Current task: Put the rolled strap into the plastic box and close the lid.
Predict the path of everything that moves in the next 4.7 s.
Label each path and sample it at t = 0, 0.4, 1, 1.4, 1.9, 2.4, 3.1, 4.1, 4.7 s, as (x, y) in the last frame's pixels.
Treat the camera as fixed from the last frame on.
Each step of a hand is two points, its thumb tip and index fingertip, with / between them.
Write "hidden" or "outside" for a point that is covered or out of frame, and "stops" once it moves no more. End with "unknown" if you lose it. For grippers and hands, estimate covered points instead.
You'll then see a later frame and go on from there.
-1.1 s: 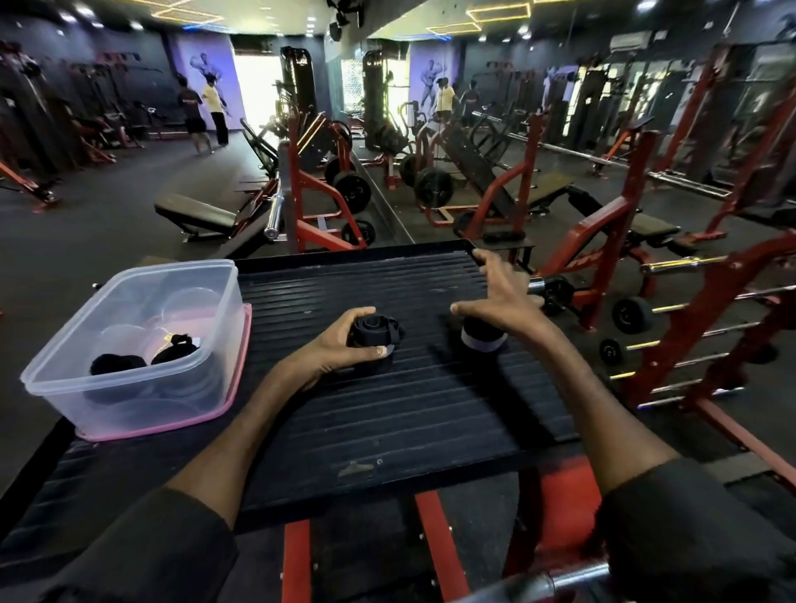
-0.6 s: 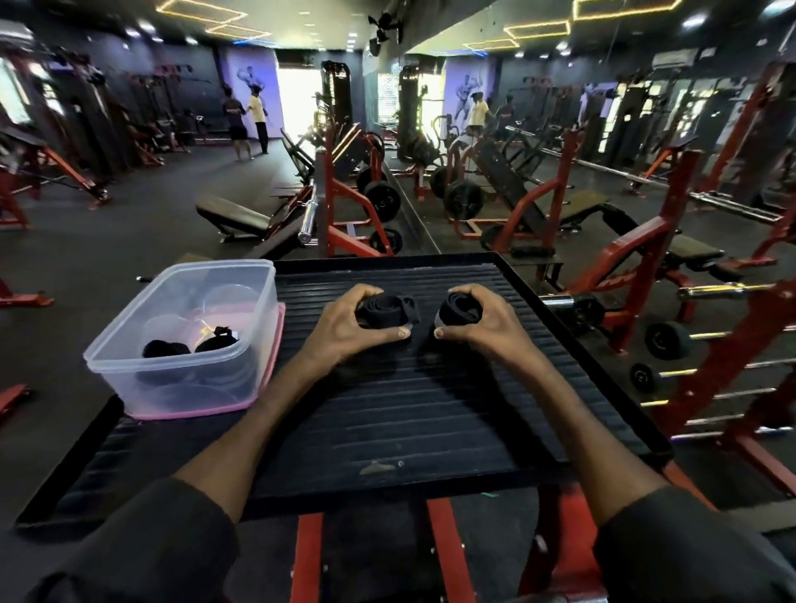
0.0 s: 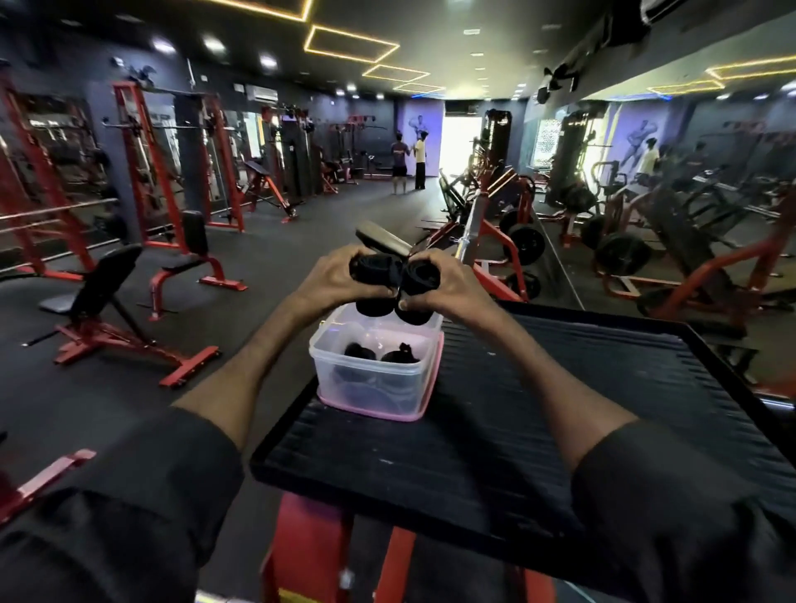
rolled black fitness strap: (374, 276) (369, 325) (366, 344) (378, 330) (492, 367) (513, 381) stops
rolled black fitness strap: (418, 282) (401, 325) (410, 348) (425, 334) (555, 382) (574, 398) (575, 402) (549, 406) (549, 406)
clear plastic box: (377, 358) (377, 358) (376, 350) (392, 335) (518, 380) (536, 393) (536, 394) (538, 406) (538, 406)
pink plastic lid: (383, 385) (383, 385) (383, 385) (383, 385) (383, 385) (383, 385) (383, 385) (383, 366) (409, 320)
left hand: (395, 301)/(377, 275) (379, 343)/(362, 322) (344, 320)/(348, 317) (360, 303)/(371, 304) (477, 345)/(483, 344) (495, 354)/(511, 354) (495, 351)/(503, 351) (320, 342)/(328, 330) (365, 320)/(359, 291)
right hand: (404, 310)/(411, 271) (394, 346)/(391, 315) (436, 329)/(433, 323) (443, 313)/(440, 311) (569, 373)/(583, 372) (593, 380)/(576, 377) (594, 394)/(579, 391) (373, 414)/(372, 407) (435, 272)/(429, 270)

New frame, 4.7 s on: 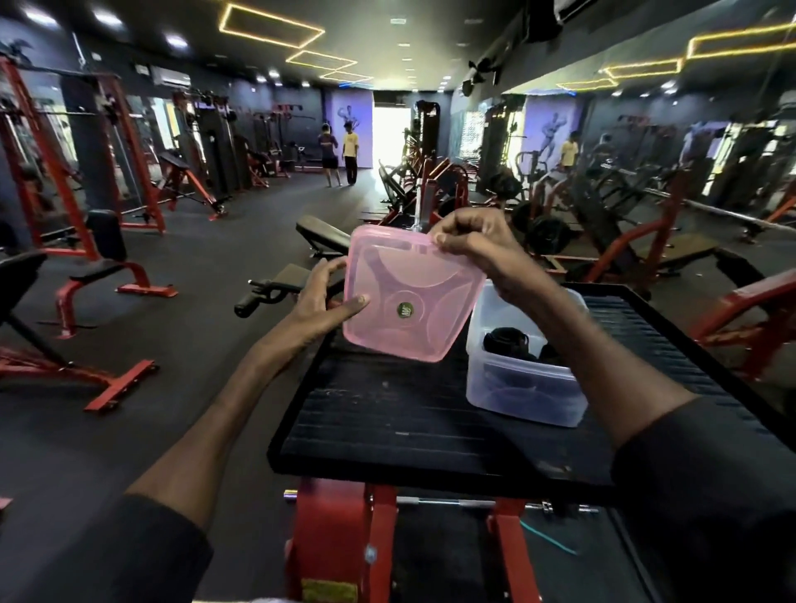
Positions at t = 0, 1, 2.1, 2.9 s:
pink plastic lid: (409, 296) (550, 272) (537, 319) (544, 323)
left hand: (372, 298)/(356, 272) (504, 271)/(503, 263) (506, 312)/(500, 303) (511, 303)/(475, 279)
right hand: (440, 245)/(433, 244) (579, 284)/(589, 266) (563, 310)/(579, 298) (550, 305)/(554, 290)

